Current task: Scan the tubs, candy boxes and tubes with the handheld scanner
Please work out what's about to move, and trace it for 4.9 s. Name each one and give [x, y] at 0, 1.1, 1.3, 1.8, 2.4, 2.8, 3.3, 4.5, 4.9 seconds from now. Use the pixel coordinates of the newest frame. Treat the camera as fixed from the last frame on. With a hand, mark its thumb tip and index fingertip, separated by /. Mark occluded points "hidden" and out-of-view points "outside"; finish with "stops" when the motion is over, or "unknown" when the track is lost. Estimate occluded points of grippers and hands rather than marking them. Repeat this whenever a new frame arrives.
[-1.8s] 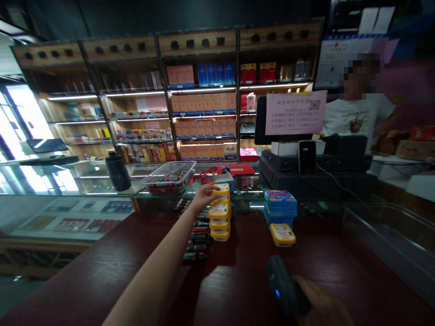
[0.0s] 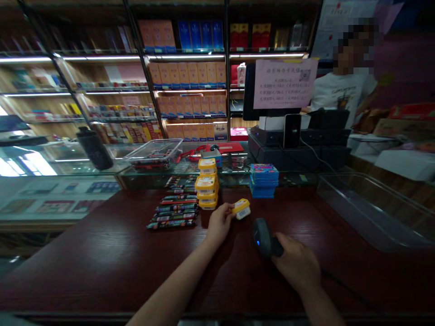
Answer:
dark handheld barcode scanner: [265, 238] [264, 237] [265, 231] [264, 236] [264, 236] [265, 237] [267, 233] [268, 232] [275, 229]
small tub with yellow lid: [241, 209] [232, 209] [232, 207] [203, 171] stops
blue and pink candy box: [264, 169] [264, 169] [264, 169] [264, 169] [264, 169] [264, 169] [264, 169] [235, 203] [231, 203]
left hand: [234, 214]/[236, 209] [226, 217]/[226, 210] [224, 216]/[226, 210] [194, 181]/[198, 174] [197, 186]/[198, 176] [195, 194]/[194, 184] [243, 195]/[249, 187] [244, 212]/[237, 205] [239, 210]/[235, 208]
right hand: [275, 247]/[272, 242] [270, 250]/[269, 239] [273, 241]/[273, 234] [272, 243]/[270, 235] [272, 244]/[270, 238] [274, 244]/[271, 237] [278, 242]/[274, 238] [278, 243]/[274, 235] [277, 242]/[277, 232]

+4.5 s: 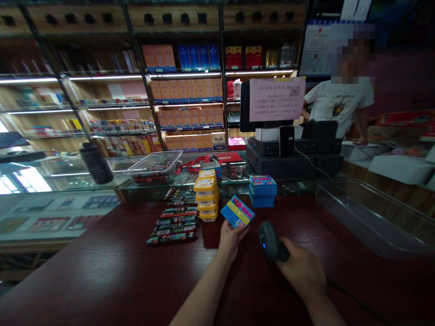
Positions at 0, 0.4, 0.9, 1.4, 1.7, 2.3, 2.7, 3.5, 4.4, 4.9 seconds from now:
dark handheld barcode scanner: [271, 242] [277, 239] [280, 246] [277, 231] [275, 229] [279, 236] [278, 237] [275, 236] stops
blue and pink candy box: [237, 213] [233, 213] [231, 213] [232, 212] [233, 218] [231, 231] [216, 234] [206, 232] stops
blue and pink candy box: [262, 181] [262, 181] [262, 181] [262, 181] [262, 181] [262, 181] [262, 181] [262, 181] [262, 182] [222, 222]
left hand: [246, 222]/[238, 215] [241, 220]/[237, 218] [239, 221]/[235, 220] [235, 220]/[234, 217] [225, 225]/[231, 216] [223, 236]/[226, 234] [217, 246]/[216, 242] [240, 221]/[242, 208] [252, 189]/[253, 189] [230, 232]/[223, 227]
right hand: [281, 253]/[277, 245] [280, 252]/[279, 242] [274, 261]/[278, 260] [281, 243]/[284, 243] [282, 240]/[283, 239] [286, 244]/[286, 242] [284, 247]/[286, 245] [284, 246]/[284, 242] [286, 245]/[283, 240] [281, 246]/[282, 241]

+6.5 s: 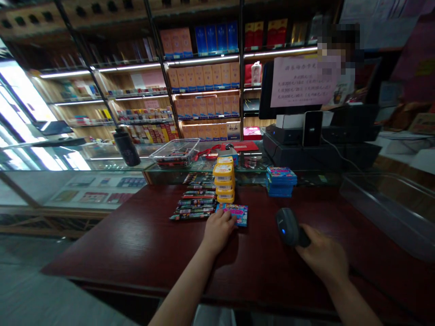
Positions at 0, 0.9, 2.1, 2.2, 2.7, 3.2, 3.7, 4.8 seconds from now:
blue and pink candy box: [281, 173] [281, 173] [281, 172] [271, 184] [243, 203] [243, 203] [232, 200] [229, 211]
left hand: [235, 225]/[236, 220] [233, 220]/[233, 213] [270, 180]/[272, 178] [264, 188]/[263, 186] [250, 212]/[243, 208] [251, 211]/[245, 207] [231, 207]/[232, 202] [227, 222]/[228, 215]

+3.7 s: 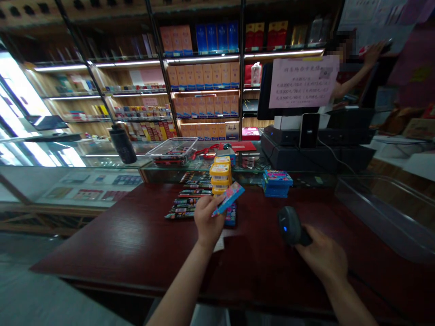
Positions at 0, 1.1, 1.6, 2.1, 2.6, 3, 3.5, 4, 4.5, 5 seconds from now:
dark handheld barcode scanner: [292, 226] [292, 231] [288, 230] [287, 228] [286, 227] [287, 227] [300, 232] [300, 225] [293, 228] [294, 230]
blue and pink candy box: [228, 199] [225, 211] [224, 209] [222, 208] [222, 208] [222, 208] [222, 208] [222, 208] hidden hidden
blue and pink candy box: [278, 177] [278, 177] [278, 177] [278, 177] [281, 175] [254, 190] [252, 200] [257, 202] [225, 210] [225, 208]
left hand: [227, 207]/[228, 201] [223, 222]/[224, 214] [224, 218]/[225, 209] [273, 189]/[281, 182] [278, 177]/[279, 181] [260, 200]/[253, 196] [260, 210]/[252, 204] [258, 209]/[251, 204] [222, 216]/[227, 211] [225, 219]/[227, 211]
right hand: [299, 236]/[299, 230] [297, 240]/[299, 233] [298, 239]/[296, 232] [300, 238]/[296, 234] [301, 237]/[296, 233] [299, 237]/[295, 231] [295, 245]/[295, 234] [303, 237]/[304, 230] [300, 237]/[302, 234] [300, 239]/[303, 234]

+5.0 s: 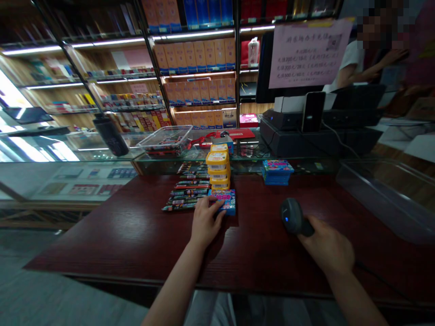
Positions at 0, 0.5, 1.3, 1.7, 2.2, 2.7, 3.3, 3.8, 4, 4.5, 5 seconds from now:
dark handheld barcode scanner: [294, 217] [292, 215] [292, 215] [293, 216] [300, 221] [302, 227] [293, 211] [294, 216] [293, 217] [292, 218] [293, 215]
blue and pink candy box: [278, 166] [278, 166] [281, 163] [260, 169] [245, 192] [246, 191] [227, 185] [223, 199] [225, 198] [222, 196] [217, 193]
left hand: [224, 210]/[225, 201] [235, 206]/[240, 195] [279, 170]/[279, 172] [261, 178]/[257, 178] [253, 202]/[247, 196] [254, 201]/[247, 196] [226, 192]/[226, 189] [216, 211]/[228, 202] [221, 214]/[229, 201] [220, 207]/[224, 198] [240, 202]/[245, 184]
right hand: [301, 226]/[304, 221] [301, 225]/[299, 219] [303, 224]/[300, 221] [302, 224]/[301, 219] [298, 235]/[297, 222] [297, 243]/[293, 232] [303, 221]/[301, 212] [301, 225]/[302, 218] [300, 226]/[301, 218] [299, 227]/[301, 220] [302, 224]/[302, 218]

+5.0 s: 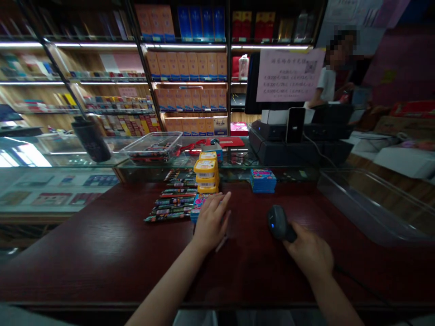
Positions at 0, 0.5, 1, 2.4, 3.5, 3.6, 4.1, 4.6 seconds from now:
blue and pink candy box: [263, 174] [263, 174] [262, 175] [220, 188] [208, 205] [209, 204] [209, 203] [208, 200]
left hand: [228, 212]/[233, 194] [261, 184]/[267, 177] [258, 178]/[258, 180] [224, 200]/[218, 195] [200, 214]/[209, 207] [203, 217]/[212, 206] [210, 215]/[212, 207] [219, 216]/[224, 206]

